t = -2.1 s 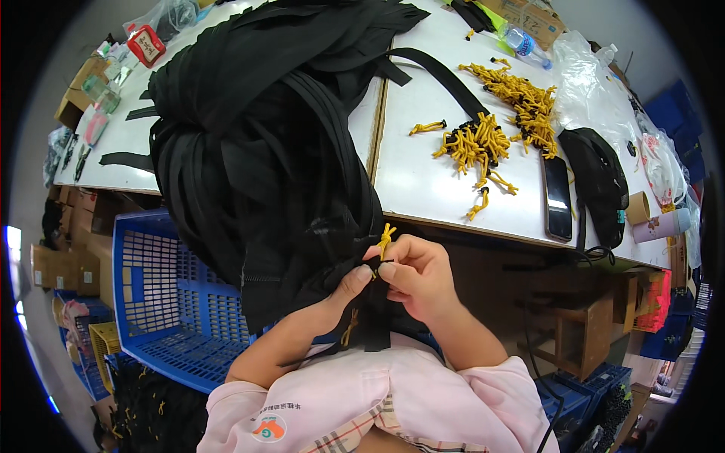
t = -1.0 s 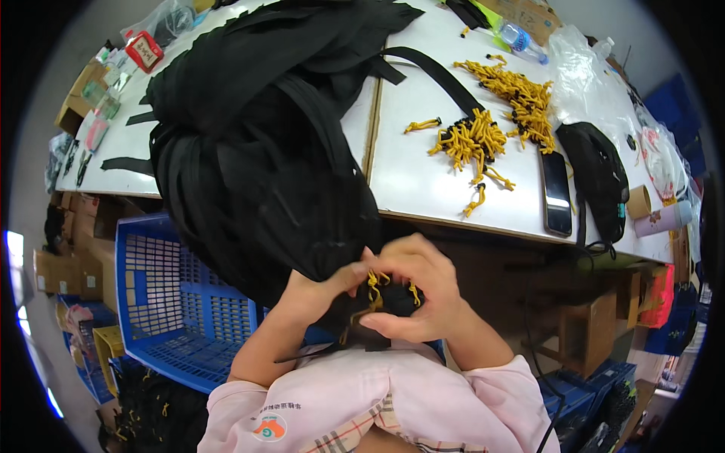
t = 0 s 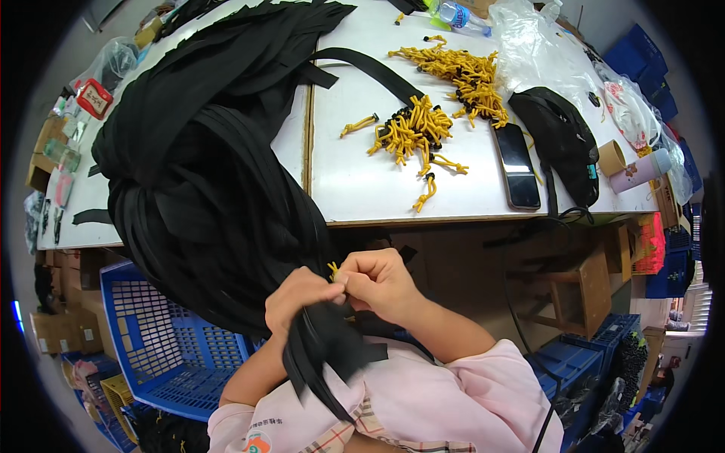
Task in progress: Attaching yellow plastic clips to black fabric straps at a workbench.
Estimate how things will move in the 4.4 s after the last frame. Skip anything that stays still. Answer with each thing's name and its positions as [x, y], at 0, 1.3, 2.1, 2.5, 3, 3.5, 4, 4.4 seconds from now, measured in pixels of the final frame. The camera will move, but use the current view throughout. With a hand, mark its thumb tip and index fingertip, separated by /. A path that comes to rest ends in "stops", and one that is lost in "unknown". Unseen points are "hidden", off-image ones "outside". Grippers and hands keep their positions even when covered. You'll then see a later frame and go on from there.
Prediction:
bundle of black fabric straps: [210, 164] [204, 191] [198, 198] [195, 199] [198, 197] [199, 177] [201, 171] [197, 176]
small pile of yellow cord clips: [413, 128] [413, 128] [413, 128] [413, 128] [413, 128] [405, 126] [389, 131] [394, 138]
yellow cord clip: [449, 164] [350, 238] [333, 263] [323, 255] [328, 267] [340, 295] [340, 295] hidden
left hand: [342, 295]/[335, 284] [340, 279]/[336, 270] [321, 281]/[318, 261] [321, 285]/[327, 264] [316, 281]/[318, 274] [295, 276]/[305, 271] [310, 274]/[319, 278] [349, 292]/[343, 257]
right hand: [339, 280]/[339, 290] [354, 276]/[342, 264] [336, 283]/[339, 278] [335, 283]/[337, 281] [328, 289]/[335, 273] [399, 142]/[423, 115] [429, 121]/[429, 101] [325, 276]/[317, 258]

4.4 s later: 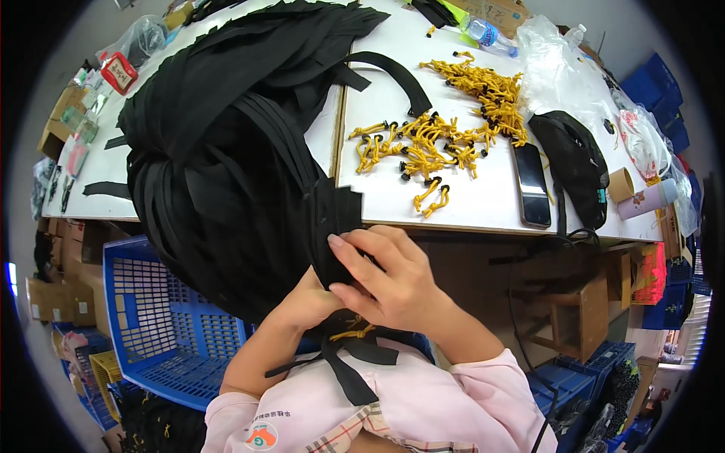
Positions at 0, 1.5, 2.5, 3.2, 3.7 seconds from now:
bundle of black fabric straps: [232, 156] [244, 157] [232, 172] stops
yellow cord clip: [426, 194] [426, 194] [353, 240] [360, 252] hidden
left hand: [368, 288]/[365, 254] [360, 265]/[358, 261] [362, 280]/[357, 264] [353, 279]/[355, 256] [349, 277]/[351, 253]
right hand: [348, 270]/[346, 250] [448, 188]/[455, 183] [365, 269]/[371, 261] [370, 282]/[374, 284] [360, 287]/[362, 288]

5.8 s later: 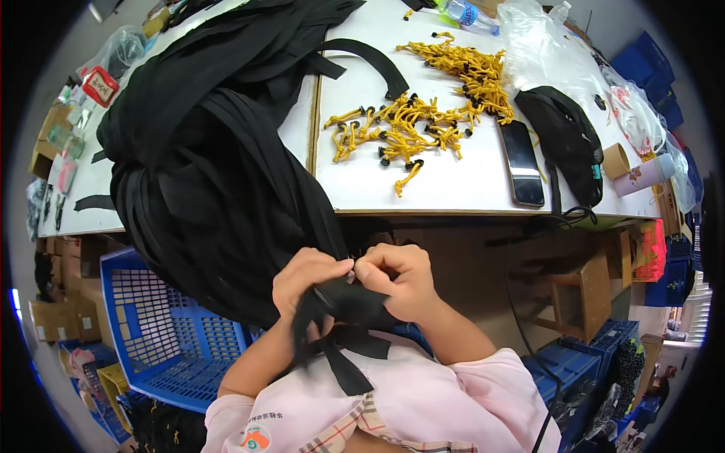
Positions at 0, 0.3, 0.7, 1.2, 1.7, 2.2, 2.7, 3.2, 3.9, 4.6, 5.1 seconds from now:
bundle of black fabric straps: [215, 153] [212, 156] [212, 161] [209, 166] [208, 166] [206, 167] [205, 168] [201, 168] [210, 159] [210, 161] [207, 169]
yellow cord clip: [408, 178] [408, 178] [396, 223] [346, 240] [350, 267] [352, 256] hidden hidden hidden hidden hidden
yellow cord clip: hidden hidden hidden hidden hidden hidden hidden [400, 156] [400, 156] [417, 158] [345, 244]
left hand: [354, 286]/[350, 265] [349, 261]/[342, 256] [350, 262]/[346, 250] [349, 272]/[348, 252] [338, 269]/[339, 247] [337, 271]/[341, 248] [337, 267]/[336, 254] [350, 278]/[352, 268] [352, 285]/[348, 265] [347, 257]/[339, 245] [339, 261]/[334, 248]
right hand: [361, 271]/[358, 275] [402, 192]/[404, 197] [415, 196]/[404, 190] [354, 264]/[355, 253] [363, 263]/[365, 269] [350, 278]/[360, 287] [345, 276]/[350, 263] [352, 250]/[349, 230] [353, 262]/[352, 274] [431, 161]/[428, 157] [355, 258]/[360, 247]

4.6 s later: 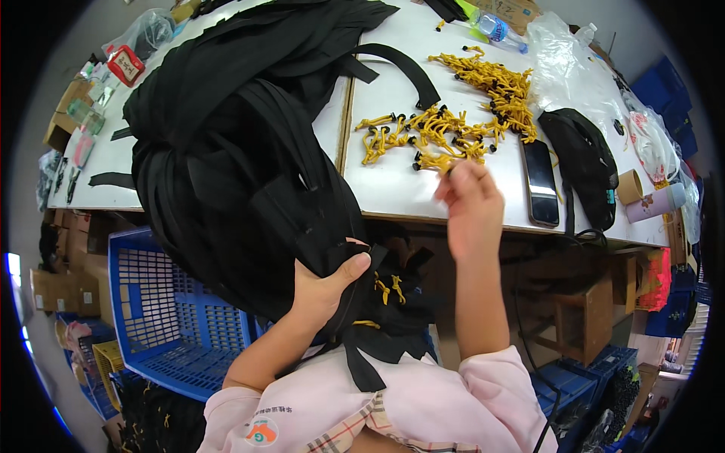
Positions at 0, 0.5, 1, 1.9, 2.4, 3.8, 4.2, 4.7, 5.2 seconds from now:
yellow cord clip: [444, 168] [370, 245] [362, 241] [358, 252] hidden hidden hidden hidden hidden
yellow cord clip: hidden [431, 164] [431, 164] [431, 164] [431, 164] [429, 161] [362, 219] [363, 231] [359, 243]
left hand: [367, 258]/[360, 246] [360, 262]/[355, 248] [359, 271]/[362, 250] [356, 263]/[354, 257] [364, 286]/[370, 241] [364, 255]/[361, 243] [365, 261]/[360, 250] [358, 265]/[352, 241] [360, 267]/[360, 245]
right hand: [455, 172]/[452, 168] [375, 259]/[382, 249] [379, 269]/[378, 271] [357, 275]/[367, 266] [370, 279]/[370, 254] [429, 154]/[432, 147] [376, 257]/[374, 245] [366, 264]/[369, 256] [369, 263]/[372, 267]

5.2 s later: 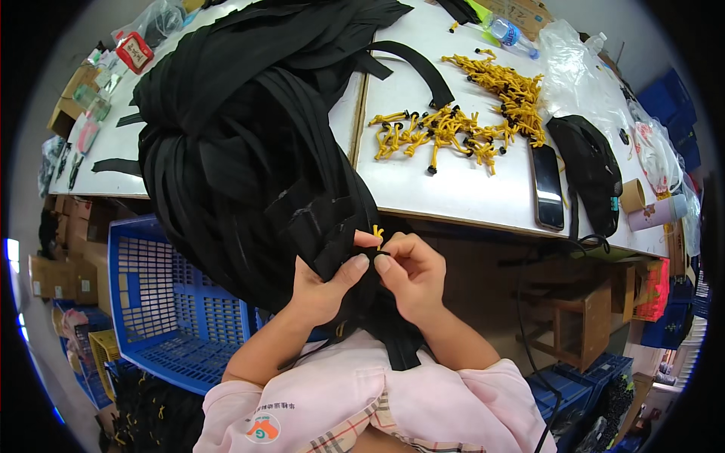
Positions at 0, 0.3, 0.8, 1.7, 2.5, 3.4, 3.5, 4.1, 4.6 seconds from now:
yellow cord clip: [435, 157] [435, 157] [435, 157] [435, 157] [379, 225] [382, 240] [385, 239] [382, 247] [379, 254]
left hand: [372, 261]/[373, 239] [372, 270]/[375, 251] [324, 216]/[337, 225] [376, 278]/[369, 263] [376, 259]/[373, 244] [367, 258]/[364, 246] [367, 259]/[364, 245] [364, 267]/[372, 248] [360, 269]/[372, 252]
right hand: [380, 257]/[383, 262] [378, 270]/[383, 273] [370, 302]/[384, 284] [378, 263]/[378, 269] [392, 253]/[394, 242] [384, 260]/[392, 242] [382, 264]/[389, 248] [380, 270]/[389, 271] [381, 269]/[383, 270]

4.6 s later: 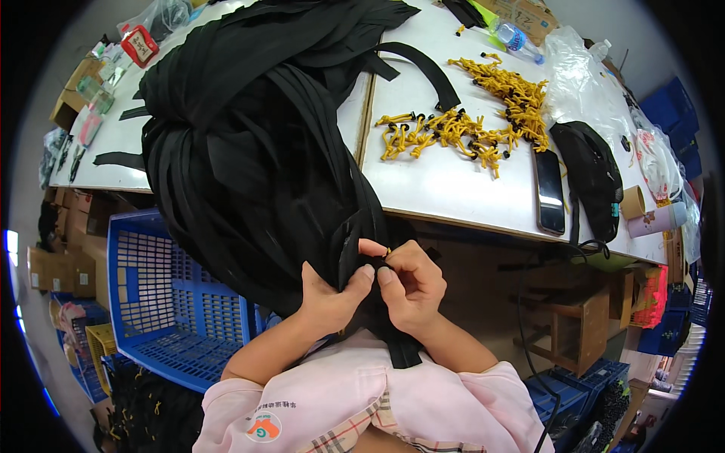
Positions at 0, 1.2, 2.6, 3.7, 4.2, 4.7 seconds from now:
yellow cord clip: hidden hidden hidden [388, 231] [396, 238] [384, 245]
left hand: [366, 268]/[379, 251] [341, 257]/[387, 258] [380, 275]/[381, 258] [380, 267]/[377, 255] [375, 265]/[372, 244] [369, 266]/[375, 245]
right hand: [387, 269]/[388, 270] [540, 200]/[570, 194] [391, 272]/[386, 277] [399, 264]/[401, 251] [387, 267]/[389, 262] [382, 274]/[385, 274]

